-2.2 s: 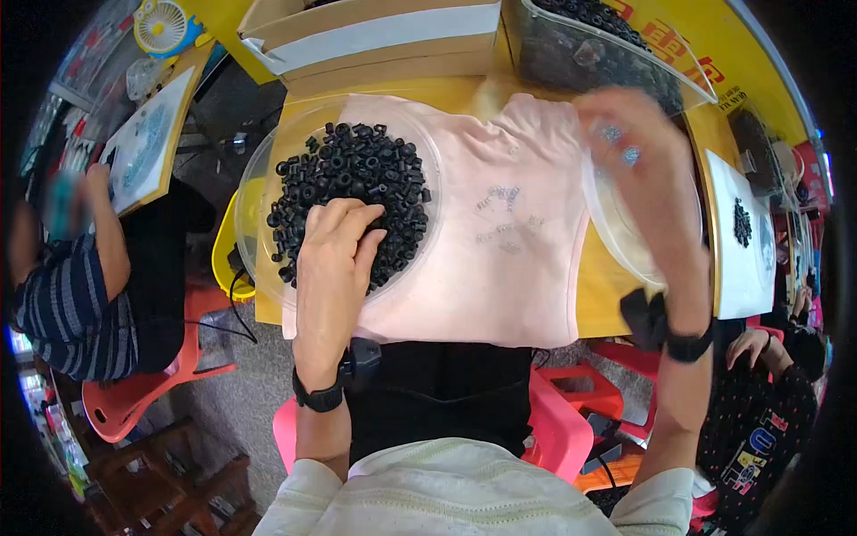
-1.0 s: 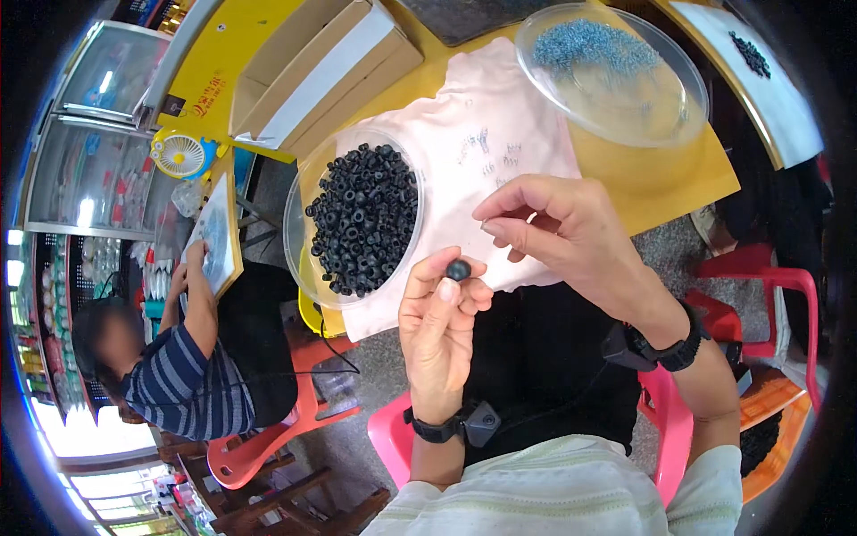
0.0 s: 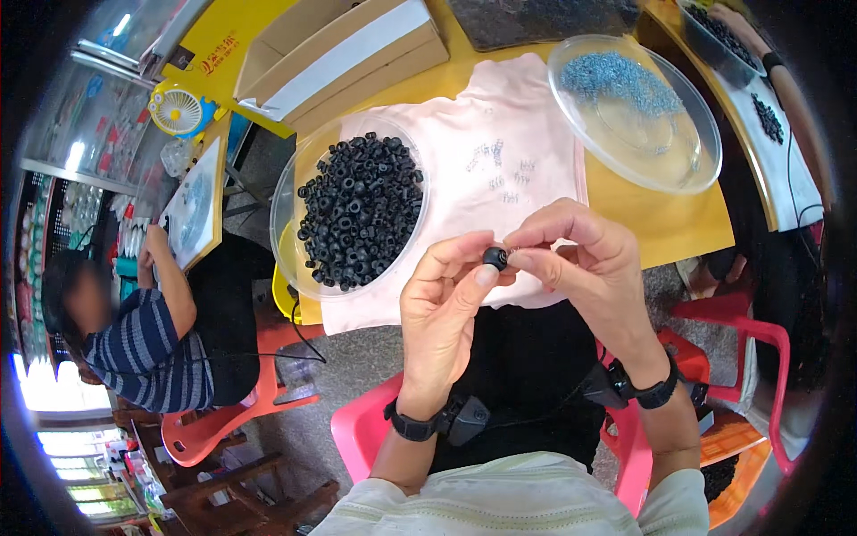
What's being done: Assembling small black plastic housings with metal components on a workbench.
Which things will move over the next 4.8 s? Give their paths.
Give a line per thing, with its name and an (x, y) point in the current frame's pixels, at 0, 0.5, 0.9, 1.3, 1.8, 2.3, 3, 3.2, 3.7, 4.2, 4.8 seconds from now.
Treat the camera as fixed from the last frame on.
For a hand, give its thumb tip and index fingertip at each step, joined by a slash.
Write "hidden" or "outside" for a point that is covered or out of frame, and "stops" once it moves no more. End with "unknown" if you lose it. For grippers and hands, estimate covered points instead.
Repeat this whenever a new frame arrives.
round black plastic housing: (494, 259) (502, 254) (486, 268) (494, 281) (491, 276) (446, 260) (459, 257) (465, 254) (476, 243) (483, 240) (489, 323)
small metal spring: (510, 252) (505, 264) (500, 273) (496, 281) (494, 276) (448, 258) (461, 256) (467, 254) (478, 239) hidden hidden
small black plastic plunger: hidden hidden hidden hidden (421, 179) (505, 229) (506, 220) (496, 227) (507, 227) (519, 226) (495, 323)
left hand: (488, 272)/(487, 238) (486, 264)/(496, 238) (467, 274)/(486, 256) (478, 284)/(492, 265) (474, 283)/(490, 259) (424, 268)/(438, 242) (441, 267)/(454, 241) (448, 263)/(461, 240) (463, 252)/(476, 225) (469, 253)/(482, 230) (469, 340)/(479, 302)
right hand: (522, 258)/(514, 241) (509, 268)/(495, 247) (458, 183)/(449, 171) (424, 193)/(415, 179) (437, 185)/(424, 170) (524, 236)/(512, 216) (515, 230)/(514, 213) (513, 238)/(504, 220) (508, 231)/(502, 217) (521, 235)/(524, 219) (508, 335)/(501, 305)

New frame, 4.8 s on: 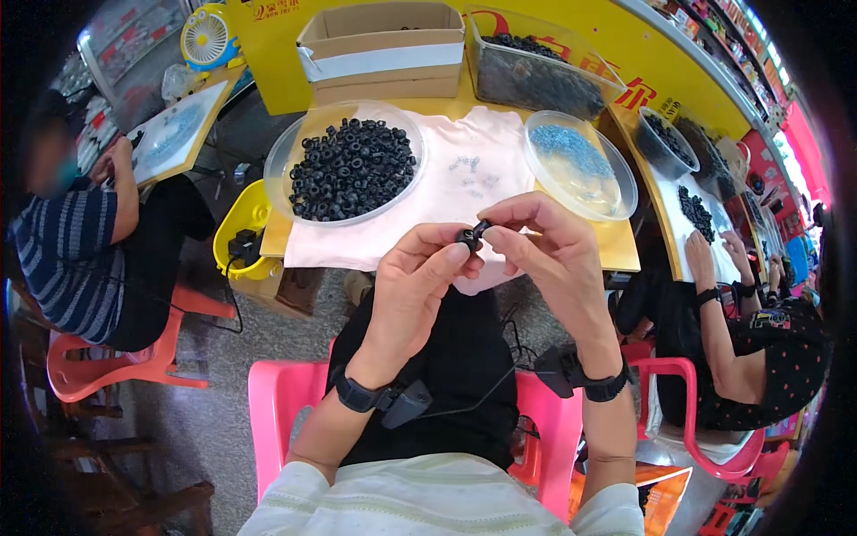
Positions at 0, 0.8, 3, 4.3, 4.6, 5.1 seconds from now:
round black plastic housing: (469, 240) (458, 226) (466, 219) hidden hidden hidden
small black plastic plunger: (482, 226) (468, 215) (472, 208) hidden hidden hidden
left hand: (453, 248)/(462, 226) (454, 234)/(451, 213) (463, 227)/(462, 216) (435, 232)/(435, 230) (434, 234)/(437, 230) (433, 225)/(436, 227)
right hand: (492, 233)/(487, 216) (479, 221)/(479, 204) (480, 233)/(482, 200) (454, 248)/(462, 213) (455, 249)/(470, 221) (452, 244)/(463, 224)

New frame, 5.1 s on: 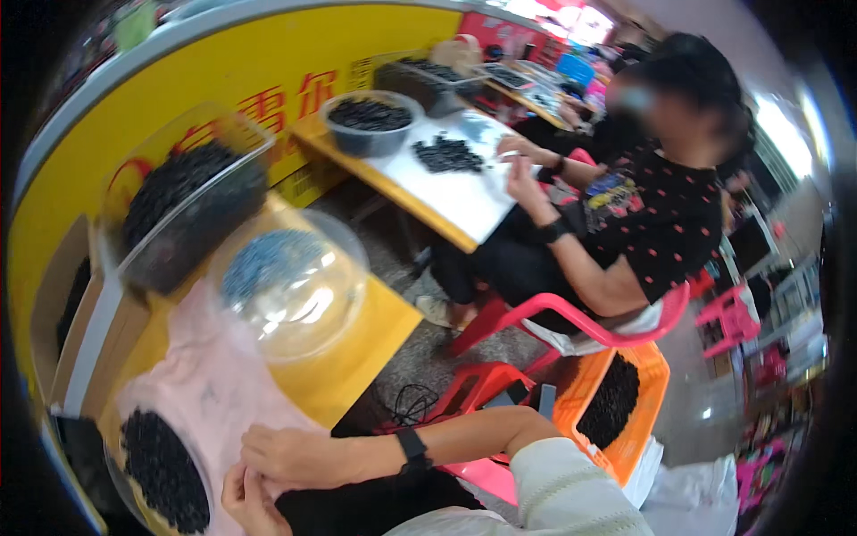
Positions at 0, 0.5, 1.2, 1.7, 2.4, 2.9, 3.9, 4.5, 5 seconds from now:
round black plastic housing: hidden hidden (255, 450) (259, 452) (265, 448) (262, 454) (266, 451) (273, 458) (259, 456)
left hand: (244, 463)/(247, 457) (246, 475)/(238, 457) (259, 465)/(249, 446) (258, 461)/(250, 445) (267, 457)/(257, 443) (264, 464)/(255, 445) (267, 461)/(261, 444) (268, 464)/(277, 456) (250, 463)/(256, 449)
right hand: (268, 478)/(257, 462) (254, 474)/(250, 461) (267, 458)/(242, 444) (273, 455)/(244, 443) (269, 445)/(260, 439) (263, 450)/(257, 441) (282, 455)/(258, 442) (277, 459)/(268, 451) (273, 457)/(261, 449)

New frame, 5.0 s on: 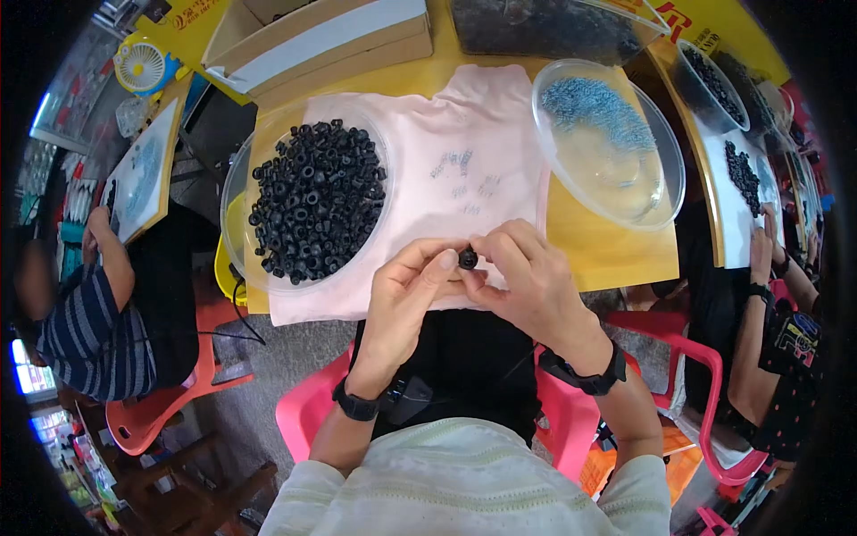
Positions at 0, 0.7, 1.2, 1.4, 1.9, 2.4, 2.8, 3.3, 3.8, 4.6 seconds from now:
round black plastic housing: (467, 259) (470, 272) (471, 270) (461, 272) (464, 260) (461, 264) (449, 249) (432, 274) (425, 279) (419, 286)
small metal spring: hidden hidden hidden hidden hidden (466, 262) (453, 245) (436, 273) (428, 278) (421, 285)
small black plastic plunger: hidden hidden hidden hidden hidden hidden (477, 285) (454, 225) (446, 219) (433, 210)
left hand: (453, 258)/(468, 250) (462, 270)/(468, 263) (460, 270)/(476, 268) (451, 270)/(467, 272) (448, 262)/(466, 257) (450, 265)/(469, 260) (436, 253)/(457, 244) (419, 275)/(438, 269) (412, 279)/(431, 272) (410, 291)/(427, 274)
right hand: (475, 271)/(485, 254) (468, 287)/(471, 243) (468, 280)/(487, 261) (457, 283)/(475, 263) (458, 280)/(458, 240) (498, 243)/(474, 233) (489, 290)/(492, 270) (467, 238)/(464, 222) (394, 180)/(388, 168) (462, 230)/(455, 211)

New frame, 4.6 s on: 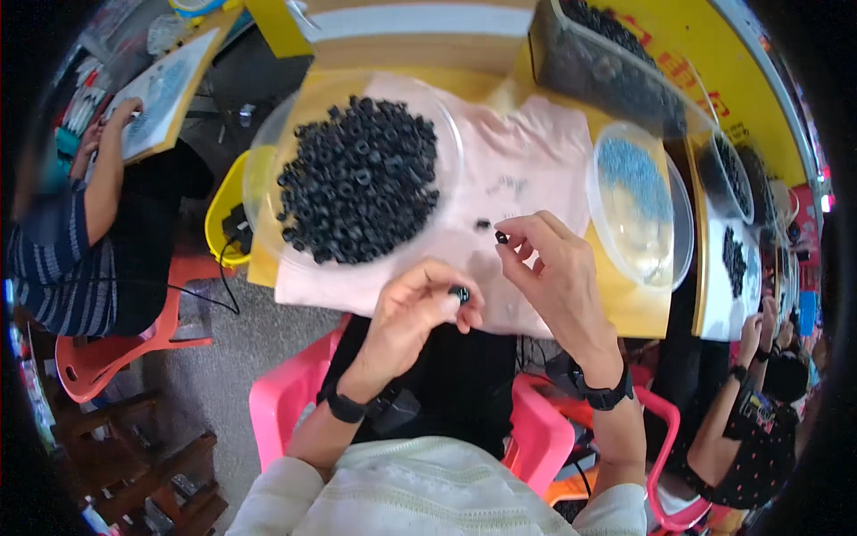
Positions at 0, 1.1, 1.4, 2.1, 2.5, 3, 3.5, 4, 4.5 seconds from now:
round black plastic housing: (459, 295) (470, 287) (485, 281) (506, 285) (509, 284) (506, 282) (512, 284) (509, 277) (496, 283)
small metal spring: (462, 295) (473, 285) (487, 279) hidden hidden hidden hidden hidden hidden
small black plastic plunger: (502, 237) (507, 258) (505, 250) (521, 281) (523, 277) (519, 274) (522, 277) (521, 272) (508, 286)
left hand: (452, 298)/(468, 285) (459, 286)/(475, 274) (469, 283)/(487, 275) (500, 292)/(508, 279) (505, 292)/(512, 279) (499, 285)/(509, 279) (502, 282)/(513, 284) (500, 276)/(509, 273) (494, 286)/(499, 273)
right hand: (506, 250)/(507, 230) (518, 275)/(518, 253) (518, 264)/(514, 247) (532, 289)/(528, 272) (531, 286)/(526, 271) (523, 288)/(528, 268) (516, 300)/(533, 274) (514, 293)/(533, 270) (518, 305)/(523, 288)

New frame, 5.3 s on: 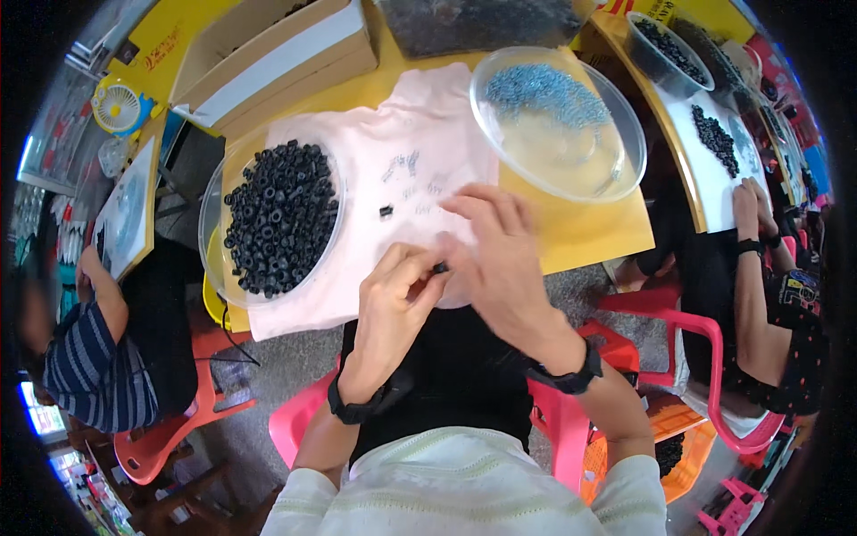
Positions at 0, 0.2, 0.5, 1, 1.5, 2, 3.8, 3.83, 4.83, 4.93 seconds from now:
round black plastic housing: (438, 269) hidden hidden hidden hidden hidden hidden hidden (428, 254) (416, 245)
small black plastic plunger: (445, 267) hidden hidden hidden hidden hidden hidden hidden (439, 257) (432, 248)
left hand: (440, 279)/(438, 260) (432, 281)/(425, 266) (431, 286)/(426, 268) (486, 277)/(492, 241) (493, 283)/(497, 256) (489, 268)/(496, 240) (433, 277)/(375, 213) (431, 276)/(373, 213) (430, 269)/(421, 247) (422, 261)/(413, 238)
right hand: (445, 245)/(451, 206) (386, 251)/(392, 184) (388, 259)/(390, 188) (401, 246)/(387, 188) (403, 239)/(394, 192) (401, 231)/(392, 175) (404, 241)/(424, 168) (402, 242)/(421, 168) (459, 263)/(451, 235) (446, 263)/(439, 233)

